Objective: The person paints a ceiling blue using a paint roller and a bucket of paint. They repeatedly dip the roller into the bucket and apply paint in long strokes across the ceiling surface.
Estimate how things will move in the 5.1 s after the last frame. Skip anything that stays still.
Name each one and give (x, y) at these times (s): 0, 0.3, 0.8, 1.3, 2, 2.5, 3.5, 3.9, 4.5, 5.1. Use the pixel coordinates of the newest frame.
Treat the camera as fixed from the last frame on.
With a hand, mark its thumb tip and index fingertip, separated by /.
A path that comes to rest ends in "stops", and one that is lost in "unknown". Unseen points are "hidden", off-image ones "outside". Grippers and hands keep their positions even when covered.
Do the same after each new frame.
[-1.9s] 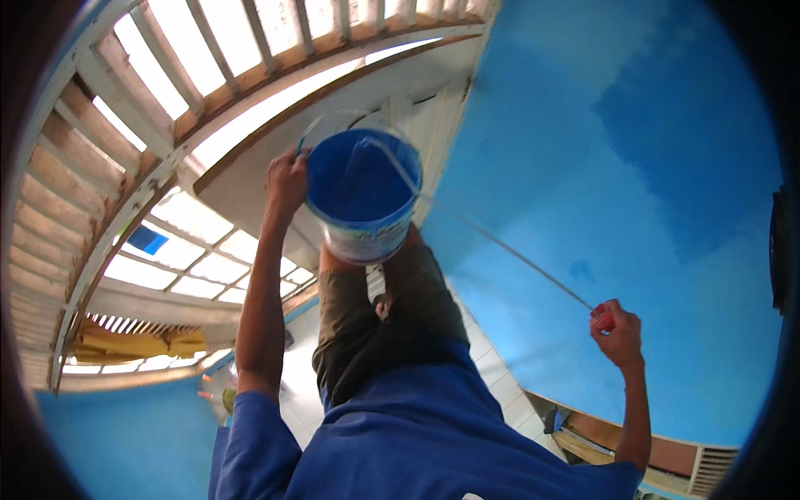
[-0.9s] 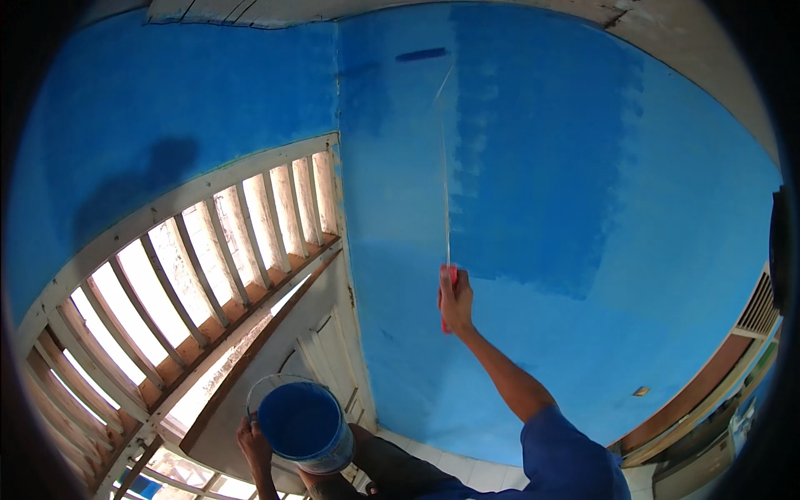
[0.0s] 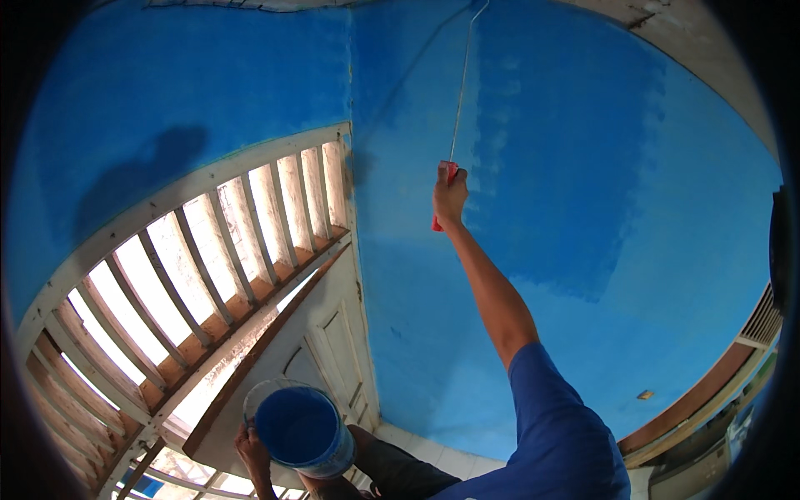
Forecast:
long paint roller with red handle: (459, 107) (458, 128) (453, 190) (438, 287) (428, 319) (428, 308) (447, 335) (438, 335) (432, 294) (454, 342)
right hand: (442, 167)/(449, 175) (440, 190)/(447, 200) (434, 257)/(437, 263) (414, 356)/(417, 358) (400, 384)/(401, 387) (404, 376)/(405, 379) (420, 395)/(422, 398) (416, 394)/(419, 397) (408, 357)/(410, 360) (433, 406)/(435, 410)

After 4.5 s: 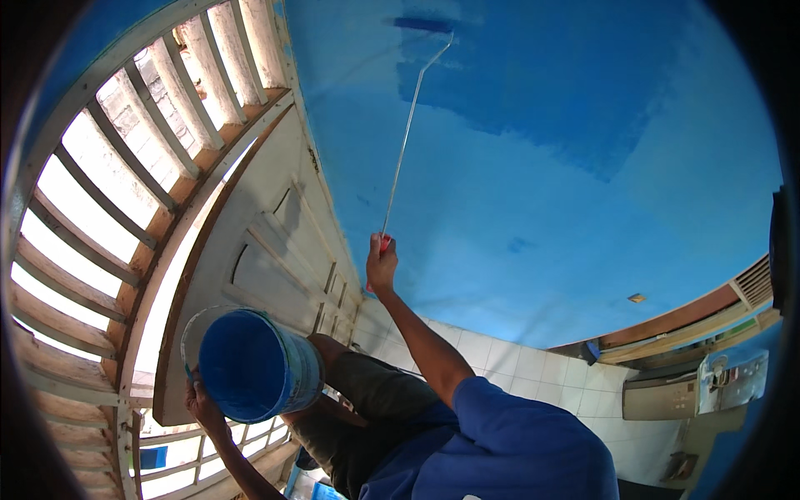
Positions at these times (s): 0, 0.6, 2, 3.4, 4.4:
long paint roller with red handle: (401, 155) (433, 215) (437, 154) (410, 173) (471, 143)
left hand: (195, 378)/(200, 364) (196, 375)/(202, 360) (199, 370)/(204, 356) (200, 369)/(207, 356) (203, 363)/(211, 351)
right hand: (376, 238)/(380, 240) (412, 296)/(414, 300) (410, 240)/(413, 243) (386, 255)/(392, 257) (447, 233)/(446, 241)

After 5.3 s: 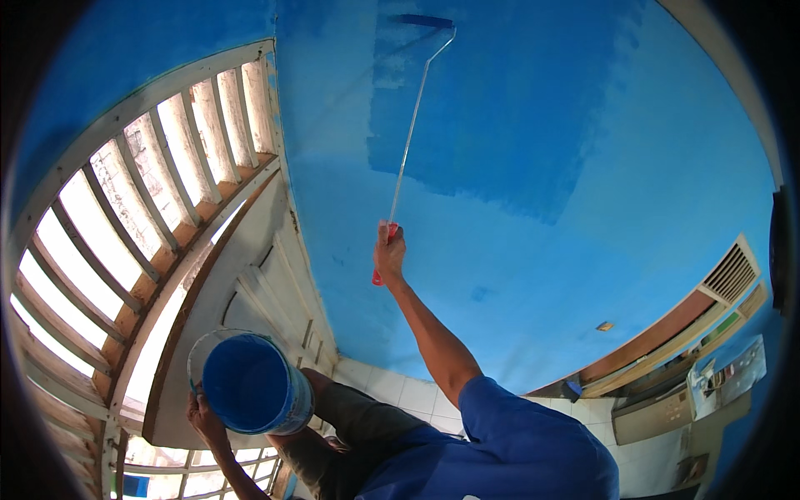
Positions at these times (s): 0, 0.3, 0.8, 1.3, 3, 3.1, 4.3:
long paint roller with red handle: (406, 147) (400, 226) (385, 176) (375, 170) (419, 192) (418, 195) (433, 40)
right hand: (382, 228)/(385, 235) (379, 296)/(383, 300) (364, 253)/(367, 263) (354, 247)/(361, 253) (394, 258)/(395, 268) (393, 269)/(395, 278) (412, 101)/(414, 122)

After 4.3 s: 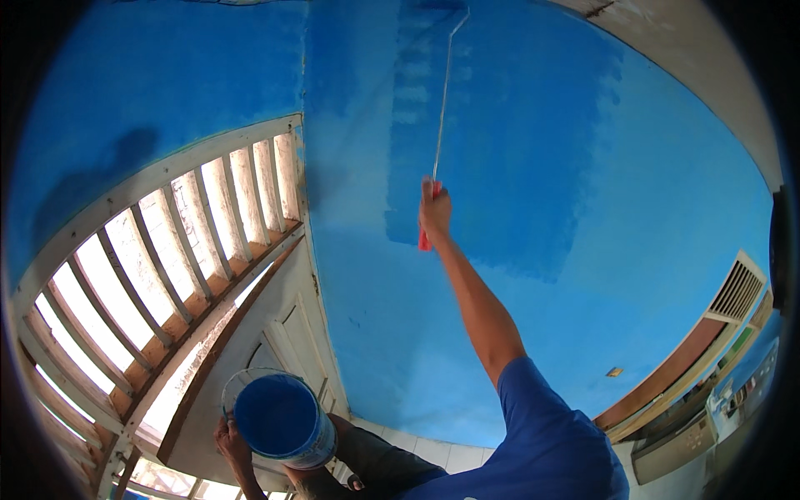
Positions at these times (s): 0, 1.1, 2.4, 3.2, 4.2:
long paint roller with red handle: (441, 122) (420, 93) (408, 162) (457, 282) (391, 357)
right hand: (425, 179)/(427, 197) (401, 147)/(405, 167) (389, 224)/(396, 238) (480, 381)/(485, 373) (526, 298)/(505, 282)

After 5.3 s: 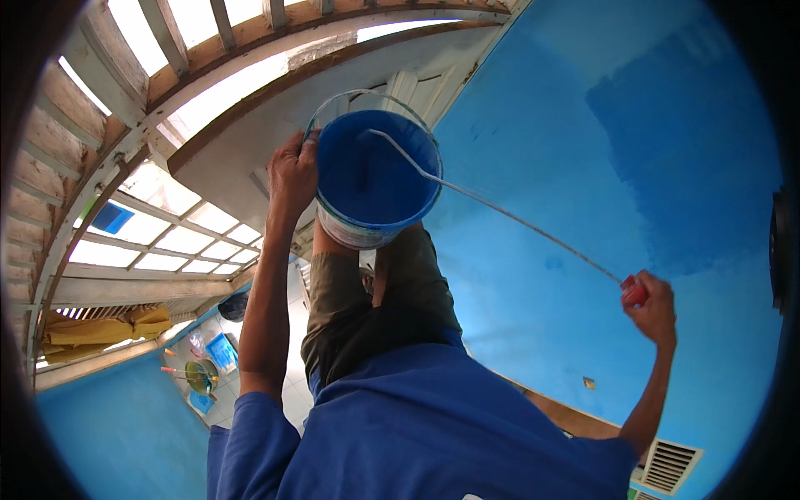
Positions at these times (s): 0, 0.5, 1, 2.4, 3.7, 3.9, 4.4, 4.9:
blue paint bucket: (378, 176) (379, 176) (369, 174) stops
long paint roller with red handle: (506, 212) (486, 227) (507, 184) (685, 170) (665, 135) (707, 111) (633, 136) (652, 119)
right hand: (628, 301)/(638, 290) (582, 328)/(585, 320) (534, 340)/(544, 333) (631, 206)/(618, 207) (609, 165)/(598, 169) (660, 130)/(646, 135) (571, 173)/(562, 178) (597, 155)/(592, 160)

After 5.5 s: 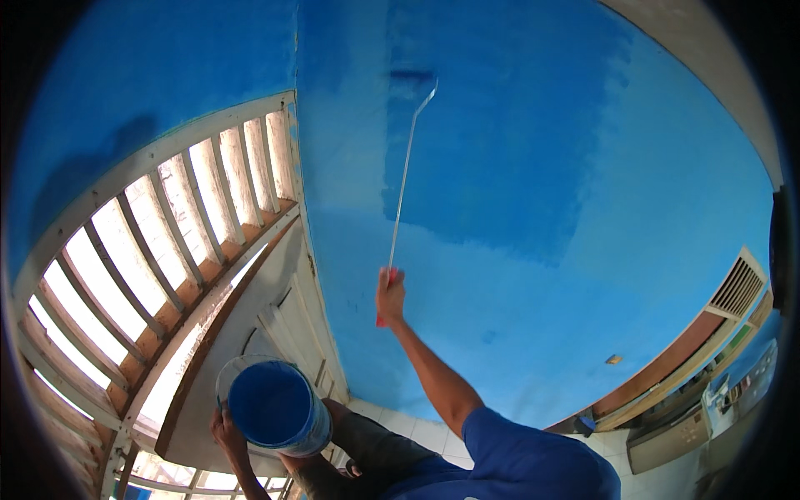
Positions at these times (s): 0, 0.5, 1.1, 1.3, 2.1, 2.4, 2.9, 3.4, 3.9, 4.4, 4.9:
long paint roller with red handle: (401, 195) (390, 219) (433, 293) (478, 287) (492, 149) (508, 116) (496, 261) (523, 202) (509, 203) (503, 165) (488, 201)
right hand: (382, 270)/(389, 273) (372, 295)/(379, 297) (427, 369)/(429, 374) (456, 363)/(456, 369) (469, 218)/(470, 229) (494, 176)/(493, 192) (479, 340)/(476, 346) (504, 276)/(502, 286) (486, 281)/(483, 288) (482, 235)/(482, 245) (470, 281)/(472, 286)

